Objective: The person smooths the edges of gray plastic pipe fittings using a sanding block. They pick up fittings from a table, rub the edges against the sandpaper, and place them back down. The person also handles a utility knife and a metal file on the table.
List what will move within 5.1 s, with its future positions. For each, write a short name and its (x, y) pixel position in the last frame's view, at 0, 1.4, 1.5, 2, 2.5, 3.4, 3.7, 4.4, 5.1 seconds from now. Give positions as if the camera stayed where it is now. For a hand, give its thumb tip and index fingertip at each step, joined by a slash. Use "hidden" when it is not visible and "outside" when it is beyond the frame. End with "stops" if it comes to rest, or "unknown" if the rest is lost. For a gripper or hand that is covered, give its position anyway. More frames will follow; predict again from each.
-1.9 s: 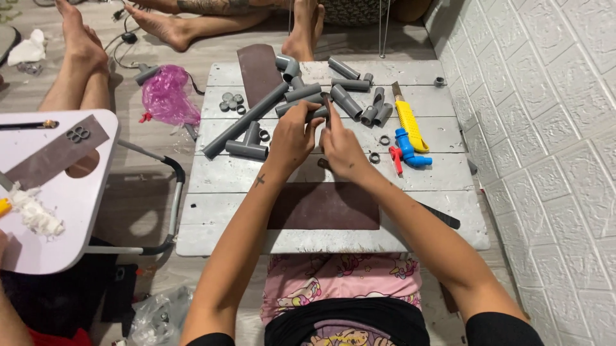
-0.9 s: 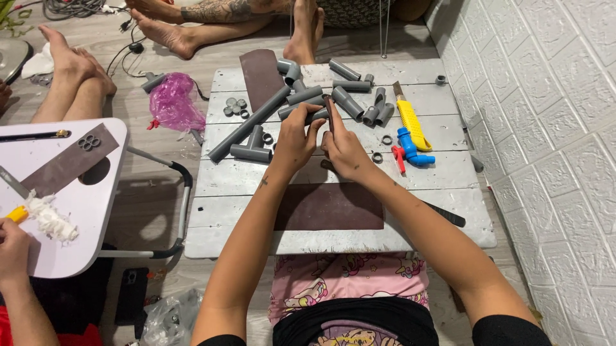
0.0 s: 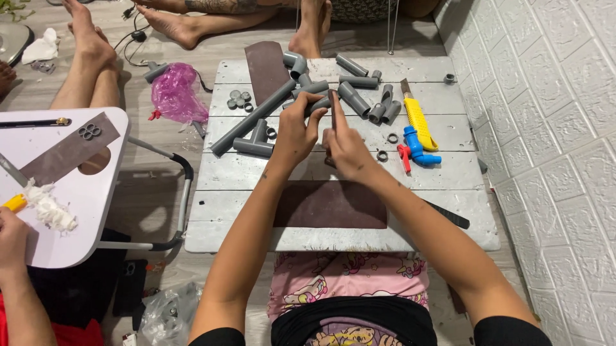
short gray plastic pipe piece: (319, 106) (319, 110) (319, 109) (326, 121) (328, 126) (318, 116) (315, 113) (312, 114) (321, 107)
small brown sandpaper block: (333, 109) (330, 101) (330, 101) (346, 97) (350, 98) (334, 109) (339, 104) (332, 109) (337, 109)
left hand: (325, 106)/(322, 100) (329, 112)/(327, 105) (328, 110)/(326, 105) (322, 127)/(336, 118) (333, 134)/(346, 110) (325, 118)/(323, 112) (321, 114)/(321, 110) (323, 113)/(323, 114) (324, 108)/(325, 96)
right hand: (333, 128)/(334, 91) (333, 126)/(329, 84) (335, 126)/(330, 86) (349, 113)/(349, 75) (352, 111)/(349, 80) (339, 123)/(329, 89) (343, 118)/(332, 84) (342, 120)/(323, 91) (339, 126)/(333, 87)

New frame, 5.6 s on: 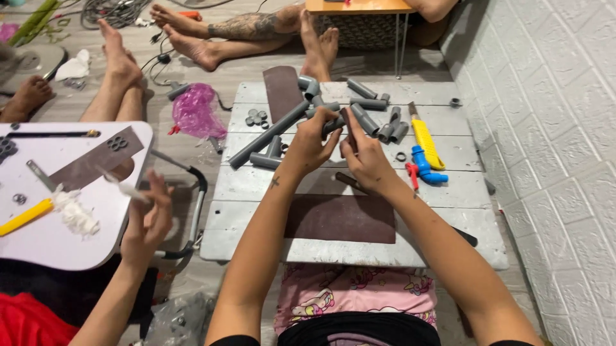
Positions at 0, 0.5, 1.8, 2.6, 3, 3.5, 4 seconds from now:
right hand: (346, 144)/(348, 107) (352, 135)/(350, 105) (356, 137)/(355, 103) (345, 147)/(348, 108) (343, 149)/(348, 110) (351, 140)/(347, 107) (347, 144)/(347, 108)

